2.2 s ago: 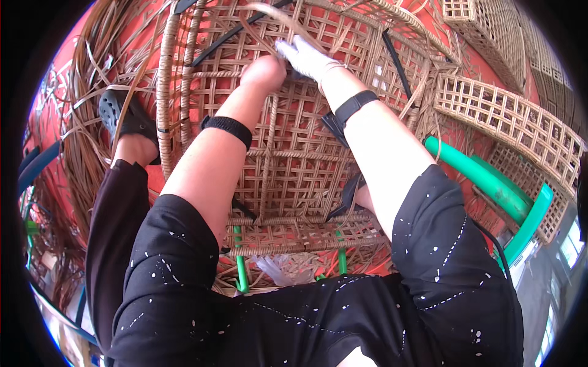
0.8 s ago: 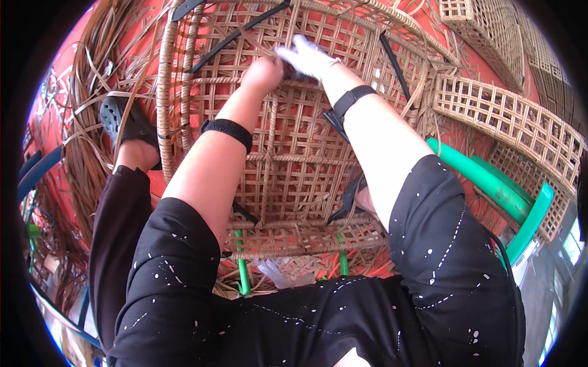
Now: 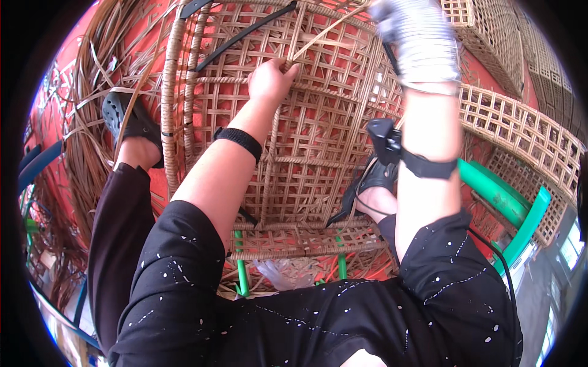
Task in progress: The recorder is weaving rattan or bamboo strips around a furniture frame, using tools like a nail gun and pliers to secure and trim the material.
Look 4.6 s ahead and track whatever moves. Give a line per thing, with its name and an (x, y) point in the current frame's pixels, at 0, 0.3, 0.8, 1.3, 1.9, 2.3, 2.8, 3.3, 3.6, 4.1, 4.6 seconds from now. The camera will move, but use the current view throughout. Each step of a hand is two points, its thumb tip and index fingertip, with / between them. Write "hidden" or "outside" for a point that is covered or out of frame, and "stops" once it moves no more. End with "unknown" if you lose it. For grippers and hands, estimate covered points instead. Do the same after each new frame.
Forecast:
long rattan strip: (323, 33) (277, 52) (258, 34) (293, 49) (319, 17) (272, 37) (243, 49) (304, 32) (285, 8) (246, 41) (241, 41)
left hand: (296, 65)/(286, 63) (281, 60)/(275, 68) (285, 58)/(278, 64) (288, 62)/(284, 65) (295, 55)/(283, 58) (289, 52)/(285, 65) (282, 53)/(280, 58) (298, 54)/(286, 51) (293, 47)/(285, 52) (289, 48)/(290, 54) (268, 48)/(270, 54)

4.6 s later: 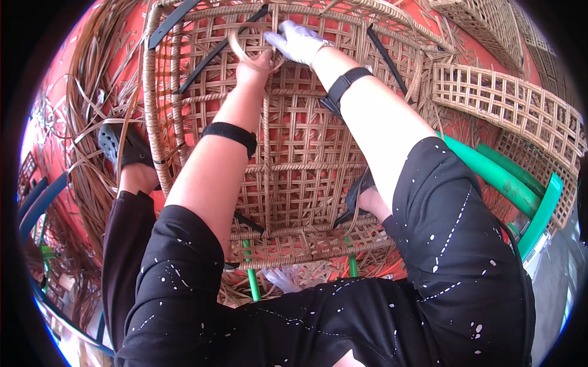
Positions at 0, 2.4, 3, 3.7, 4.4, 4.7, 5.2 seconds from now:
woven rattan basket frame: (283, 130) (283, 130) (298, 142) (279, 214) hidden hidden outside
long rattan strip: (239, 48) (322, 82) (307, 54) (278, 100) hidden hidden hidden
right hand: (267, 37)/(285, 29) (336, 46)/(339, 50) (333, 51)/(333, 69) (304, 73)/(307, 102) unknown

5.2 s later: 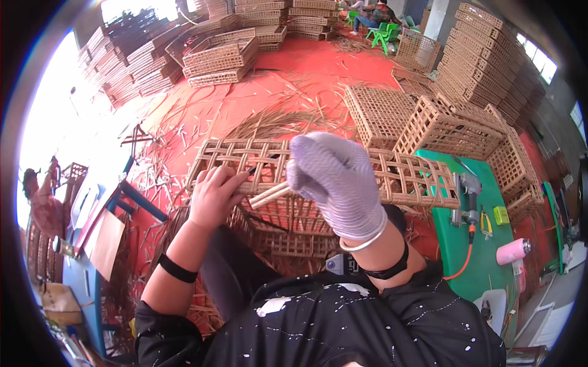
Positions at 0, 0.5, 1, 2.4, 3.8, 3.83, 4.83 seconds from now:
woven rattan basket frame: (308, 197) (318, 186) (325, 174) (328, 176) (326, 174) (331, 172) (334, 173)
long rattan strip: (271, 195) (323, 198) (354, 185) (360, 226) (319, 247) (323, 247) (310, 174)
left hand: (240, 196)/(246, 172) (240, 199)/(243, 178) (269, 154)/(265, 132) (279, 205)/(277, 184) (285, 172)/(292, 173) (287, 171)/(295, 170) (315, 168)/(308, 159)
right hand: (299, 138)/(298, 171) (355, 147)/(345, 178) (387, 210)/(384, 224) (384, 276)/(394, 276) (315, 163)/(314, 157) (317, 162)/(316, 155) (308, 161)/(305, 156)

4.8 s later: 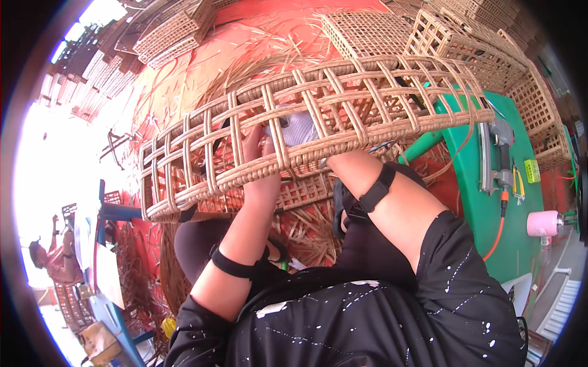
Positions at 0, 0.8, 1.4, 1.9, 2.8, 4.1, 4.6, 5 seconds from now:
woven rattan basket frame: (308, 133) (288, 141) (290, 138) (286, 139) (293, 138) (301, 143) (309, 140) (287, 144)
long rattan strip: (272, 147) (283, 142) (284, 183) (249, 206) (281, 216) (271, 148) (265, 216) (277, 139)
left hand: (273, 139)/(264, 125) (280, 141)/(273, 124) (277, 138)/(279, 143) (266, 134)/(270, 132) (273, 139)/(275, 133) (253, 130)/(261, 120) (263, 134)/(260, 122) (275, 140)/(272, 125)
right hand: (264, 130)/(262, 122) (290, 131)/(294, 125) (292, 227)/(293, 229) (302, 219)/(308, 207) (288, 132)/(294, 120) (275, 127)/(274, 112) (276, 128)/(280, 118) (289, 153)/(282, 156)

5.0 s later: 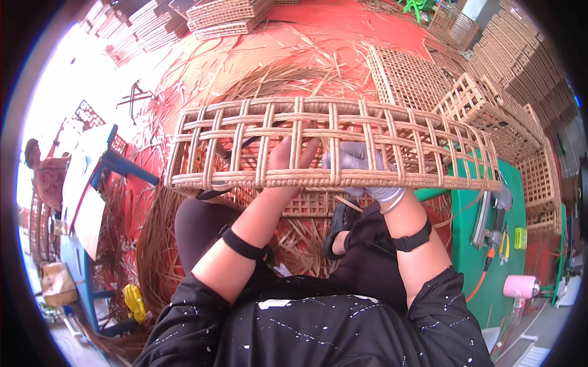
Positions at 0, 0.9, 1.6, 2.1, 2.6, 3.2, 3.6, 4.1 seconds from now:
woven rattan basket frame: (326, 154) (332, 156) (339, 156) (331, 154) (327, 152) (326, 153) (336, 154) (337, 156)
long rattan strip: (322, 147) (291, 217) (285, 214) (323, 153) (290, 210) (315, 210) (292, 218) (311, 157)
left hand: (313, 147)/(316, 132) (297, 129)/(305, 124) (310, 134)/(311, 124) (320, 144)/(314, 129) (311, 132)/(315, 127) (296, 122)/(306, 126) (315, 155)/(308, 134) (310, 135)/(306, 123)
right hand: (337, 163)/(325, 163) (327, 134)/(328, 140) (326, 129)/(332, 125) (333, 166)/(322, 171) (314, 187)/(321, 192) (317, 139)/(320, 131) (317, 139)/(321, 130) (322, 140)/(325, 129)

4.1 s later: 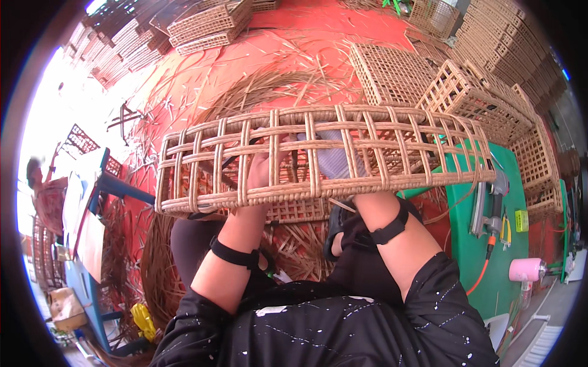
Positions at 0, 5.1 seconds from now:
left hand: (290, 143)/(286, 131) (291, 158)/(276, 134)

